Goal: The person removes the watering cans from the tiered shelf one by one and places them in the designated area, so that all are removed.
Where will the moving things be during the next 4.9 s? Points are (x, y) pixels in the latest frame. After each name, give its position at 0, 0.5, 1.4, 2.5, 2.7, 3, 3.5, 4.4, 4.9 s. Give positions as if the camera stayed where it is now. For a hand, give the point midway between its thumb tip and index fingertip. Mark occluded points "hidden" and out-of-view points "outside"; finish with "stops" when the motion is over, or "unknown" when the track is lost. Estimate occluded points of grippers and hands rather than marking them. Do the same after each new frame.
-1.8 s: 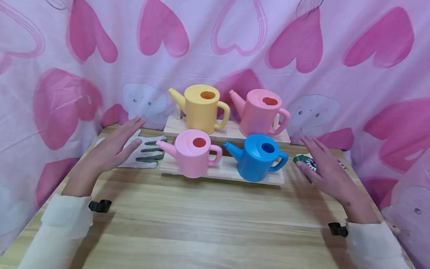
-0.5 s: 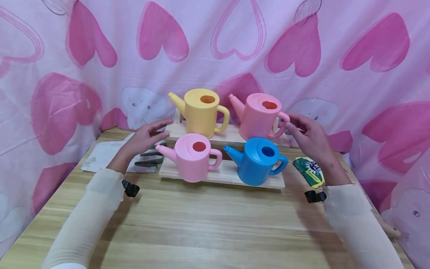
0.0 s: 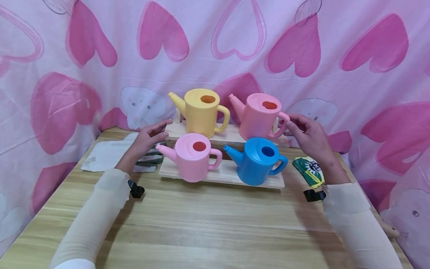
salmon pink watering can: (260, 117) (260, 117) (267, 107) (232, 148) (213, 172) (195, 200) (180, 203) (175, 203) (174, 203)
right hand: (285, 119) (285, 119) (296, 111) (272, 154) (251, 176) (228, 201) (206, 211) (199, 210) (199, 209)

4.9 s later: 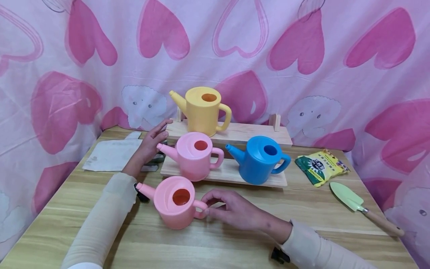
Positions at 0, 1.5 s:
right hand: (201, 209) (224, 105)

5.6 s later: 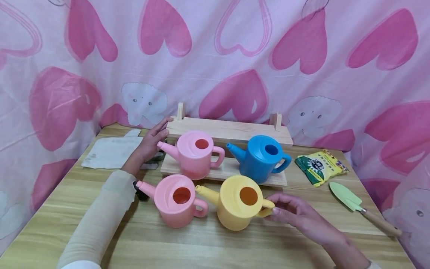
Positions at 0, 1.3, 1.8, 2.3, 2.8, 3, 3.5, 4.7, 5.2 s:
blue watering can: (260, 159) (260, 159) (260, 159) (260, 159) (262, 159) (261, 159) (263, 158) (290, 184) (288, 194)
right hand: (268, 207) (262, 210) (282, 182) (291, 151) (287, 154) (287, 153) (288, 154) (324, 187) (320, 198)

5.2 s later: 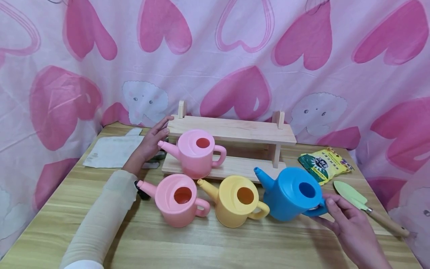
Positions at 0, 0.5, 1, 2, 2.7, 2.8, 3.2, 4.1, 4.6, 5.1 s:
right hand: (324, 198) (315, 198) (312, 198) (321, 181) (264, 153) (255, 152) (228, 150) (213, 152) (214, 154) (215, 148)

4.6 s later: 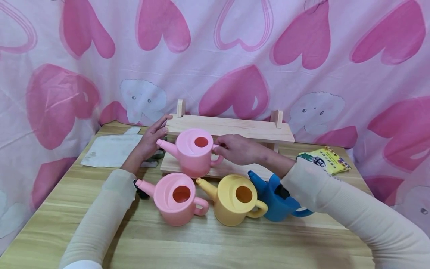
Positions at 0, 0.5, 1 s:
light pink watering can: (194, 152) (195, 148) (209, 136)
right hand: (213, 153) (214, 147) (232, 136)

